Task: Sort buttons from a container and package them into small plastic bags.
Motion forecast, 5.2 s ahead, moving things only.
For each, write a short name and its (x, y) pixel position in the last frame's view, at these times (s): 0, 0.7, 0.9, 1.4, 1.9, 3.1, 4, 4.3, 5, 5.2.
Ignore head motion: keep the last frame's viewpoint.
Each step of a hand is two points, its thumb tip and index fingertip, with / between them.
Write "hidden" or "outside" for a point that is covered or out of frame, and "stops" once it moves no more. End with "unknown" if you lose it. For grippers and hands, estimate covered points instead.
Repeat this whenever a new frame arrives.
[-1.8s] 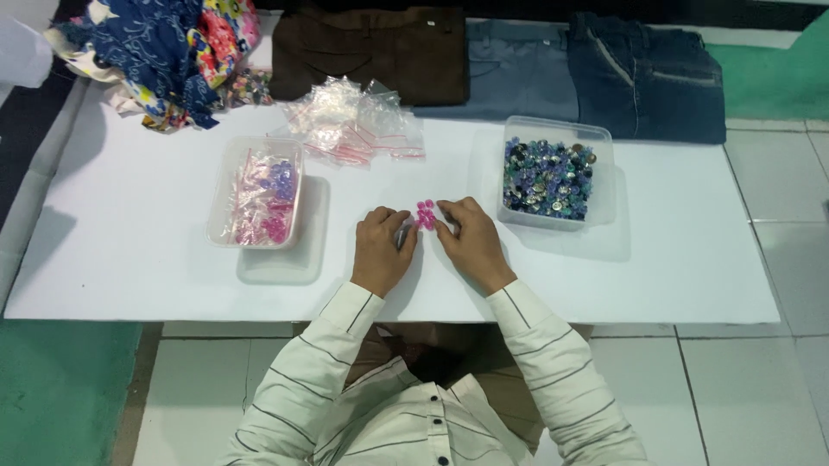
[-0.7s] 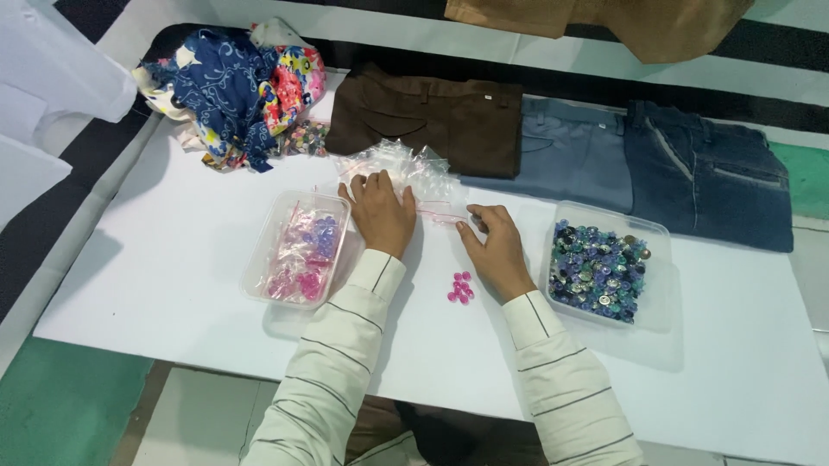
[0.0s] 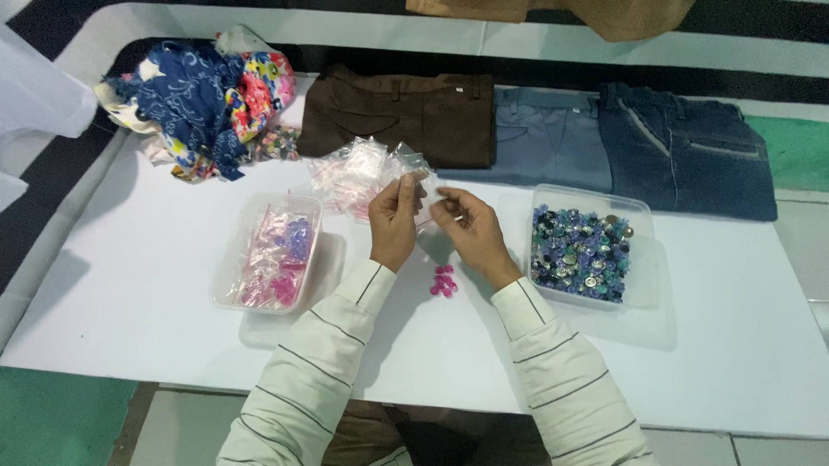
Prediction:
small clear zip bag: (425, 201) (455, 169) (454, 168) (439, 177) (440, 181) (450, 179) (432, 210) (431, 208) stops
left hand: (405, 177)/(426, 179) (431, 196)/(438, 196) (428, 193)/(435, 203) (436, 196)/(435, 209) (437, 199)/(436, 208) (439, 212)/(435, 219) (454, 230)/(448, 191) (452, 224)/(443, 189) (447, 215)/(437, 187) (449, 216)/(437, 188)
right hand: (436, 204)/(438, 191) (460, 191)/(463, 184) (450, 204)/(484, 163) (439, 210)/(427, 201) (446, 204)/(436, 201) (455, 197)/(454, 200) (456, 206)/(459, 188) (467, 193)/(459, 195) (433, 270)/(455, 258) (449, 266)/(453, 262)

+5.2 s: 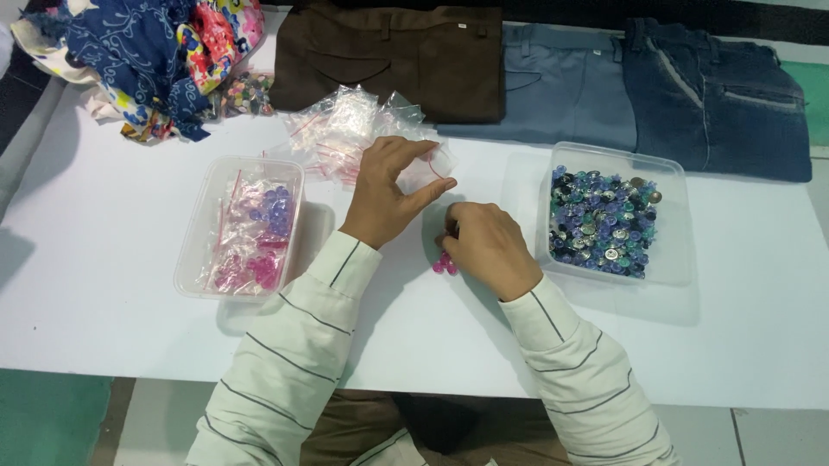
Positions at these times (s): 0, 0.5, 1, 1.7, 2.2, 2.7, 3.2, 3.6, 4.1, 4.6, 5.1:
small clear zip bag: (425, 168) (421, 168) (435, 178) (425, 166) (423, 168) (429, 171) (425, 162) (429, 166) (430, 168) (442, 187) (415, 153)
pink buttons: (447, 246) (461, 196) (450, 177) hidden hidden hidden hidden hidden hidden hidden hidden
pink buttons: (447, 253) (447, 253) (447, 253) (447, 253) (442, 255) (472, 165) hidden hidden hidden hidden hidden
pink buttons: (452, 268) (452, 268) (452, 268) (452, 268) (452, 268) (452, 268) (452, 268) (452, 266) (452, 255) (466, 181) hidden
left hand: (450, 181)/(437, 146) (448, 179)/(433, 143) (458, 192)/(447, 153) (448, 178)/(433, 142) (449, 179)/(434, 143) (456, 185)/(439, 147) (447, 174)/(429, 141) (447, 179)/(433, 144) (450, 182)/(434, 147) (470, 201)/(457, 161) (436, 160)/(413, 127)
right hand: (450, 239)/(454, 233) (461, 201)/(463, 199) (463, 165)/(459, 150) (454, 252)/(440, 239) (446, 258)/(433, 242) (472, 168)/(472, 159) (465, 191)/(461, 177) (440, 276)/(446, 254) (455, 255)/(457, 254) (472, 177)/(469, 173) (419, 238)/(426, 222)

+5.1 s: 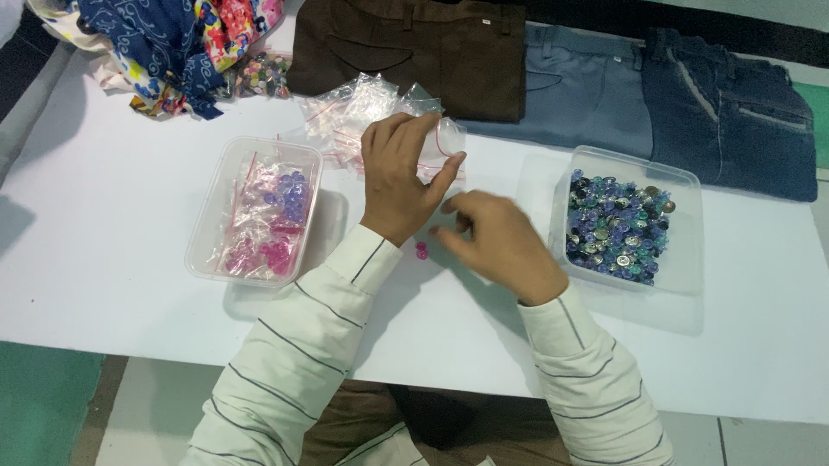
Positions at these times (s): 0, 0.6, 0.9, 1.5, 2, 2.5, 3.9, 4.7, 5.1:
small clear zip bag: (439, 145) (435, 148) (449, 164) (460, 176) (460, 195) (449, 199) (265, 246) (254, 244) (254, 244)
pink buttons: (421, 250) (428, 237) (486, 166) hidden hidden hidden hidden hidden hidden
left hand: (460, 154)/(440, 118) (456, 156)/(431, 118) (476, 174)/(453, 136) (486, 200)/(470, 141) (468, 192)/(459, 186) (444, 187)/(441, 187) (237, 241)/(241, 237) (389, 320)/(384, 314) (388, 315)/(381, 309)
right hand: (437, 230)/(444, 215) (436, 238)/(430, 233) (487, 169)/(481, 158) (469, 178)/(473, 179) (476, 182)/(475, 177) (461, 193)/(494, 148) (282, 260)/(287, 246) (409, 234)/(427, 242) (415, 234)/(428, 240)

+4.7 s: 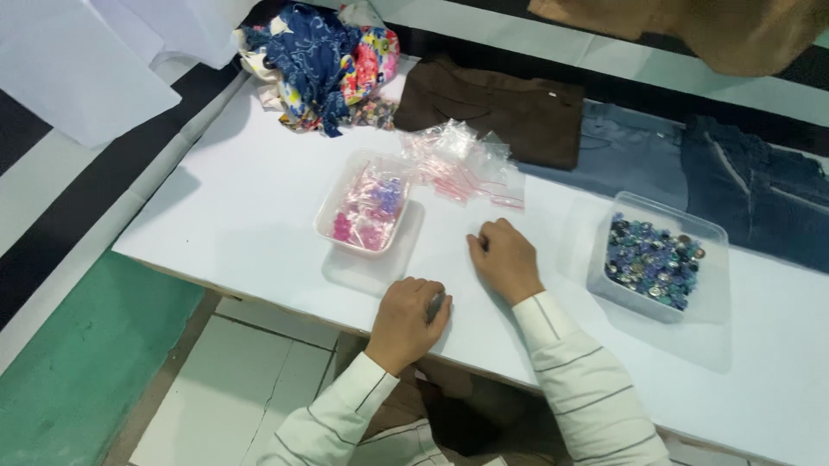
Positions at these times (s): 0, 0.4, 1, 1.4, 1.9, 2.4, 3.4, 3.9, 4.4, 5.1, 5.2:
left hand: (449, 298)/(444, 295) (447, 296)/(441, 291) (447, 294)/(441, 291) (469, 273)/(455, 276) (497, 257)/(486, 257) (609, 251)/(631, 240) (627, 225)/(650, 223) (633, 222)/(653, 222) (621, 217)/(639, 218) (640, 227)/(648, 220) (639, 226)/(645, 221)
right hand: (470, 240)/(483, 250) (475, 240)/(484, 248) (480, 256)/(487, 260) (494, 231)/(496, 264) (509, 228)/(503, 219) (684, 251)/(681, 247) (682, 243)/(672, 236) (671, 246)/(669, 229) (653, 244)/(645, 239) (652, 226)/(650, 210) (650, 229)/(644, 214)

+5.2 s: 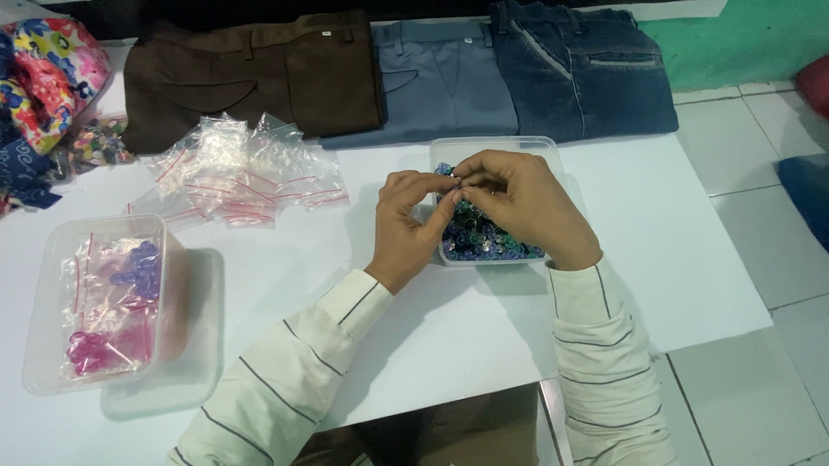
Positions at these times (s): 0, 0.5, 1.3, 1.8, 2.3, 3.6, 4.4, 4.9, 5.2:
translucent purple button: (459, 183) (457, 186) (455, 187) (428, 189) (340, 226) (328, 235) (337, 243) stops
translucent purple button: hidden hidden (464, 180) (435, 185) (350, 221) (335, 231) (346, 240) stops
left hand: (455, 191)/(459, 181) (454, 190)/(456, 185) (452, 190)/(457, 181) (426, 197)/(430, 185) (341, 238)/(343, 223) (324, 244)/(330, 231) (335, 247)/(335, 238) (341, 240)/(340, 222) (383, 236)/(398, 221)
right hand: (464, 193)/(452, 177) (487, 224)/(486, 217) (470, 185)/(456, 169) (438, 188)/(422, 176) (357, 233)/(345, 217) (342, 238)/(331, 230) (346, 247)/(342, 235) (363, 266)/(353, 235) (437, 250)/(420, 233)

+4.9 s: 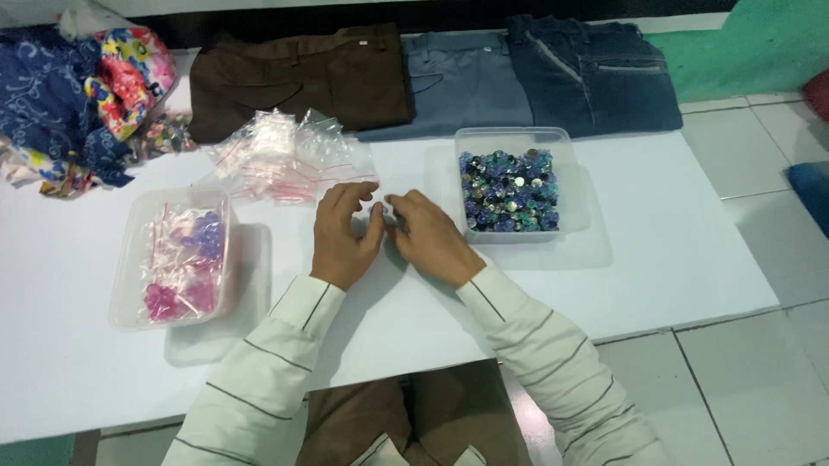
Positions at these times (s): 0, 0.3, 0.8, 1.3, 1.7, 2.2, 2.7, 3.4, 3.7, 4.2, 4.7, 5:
translucent purple button: hidden hidden hidden (498, 149) (489, 148) (486, 163) (483, 161) (479, 161) (478, 158) (476, 166) (448, 179) (400, 195)
translucent purple button: hidden hidden hidden hidden hidden hidden hidden hidden (505, 160) (483, 167) (455, 179) (408, 195)
left hand: (376, 204)/(376, 188) (415, 195)/(428, 179) (442, 165)/(456, 154) (497, 160)/(495, 154) (488, 151)/(489, 146) (483, 169)/(490, 161) (480, 166)/(487, 158) (477, 164)/(485, 156) (478, 163)/(483, 152) (474, 170)/(482, 159) (449, 184)/(452, 176) (401, 202)/(402, 192)
right hand: (394, 228)/(385, 203) (461, 200)/(448, 187) (510, 160)/(505, 153) (503, 156)/(519, 97) (504, 159)/(504, 110) (524, 193)/(517, 186) (519, 176)/(511, 165) (521, 188)/(513, 177) (509, 166)/(502, 155) (487, 174)/(481, 158) (455, 186)/(447, 171) (412, 205)/(403, 193)

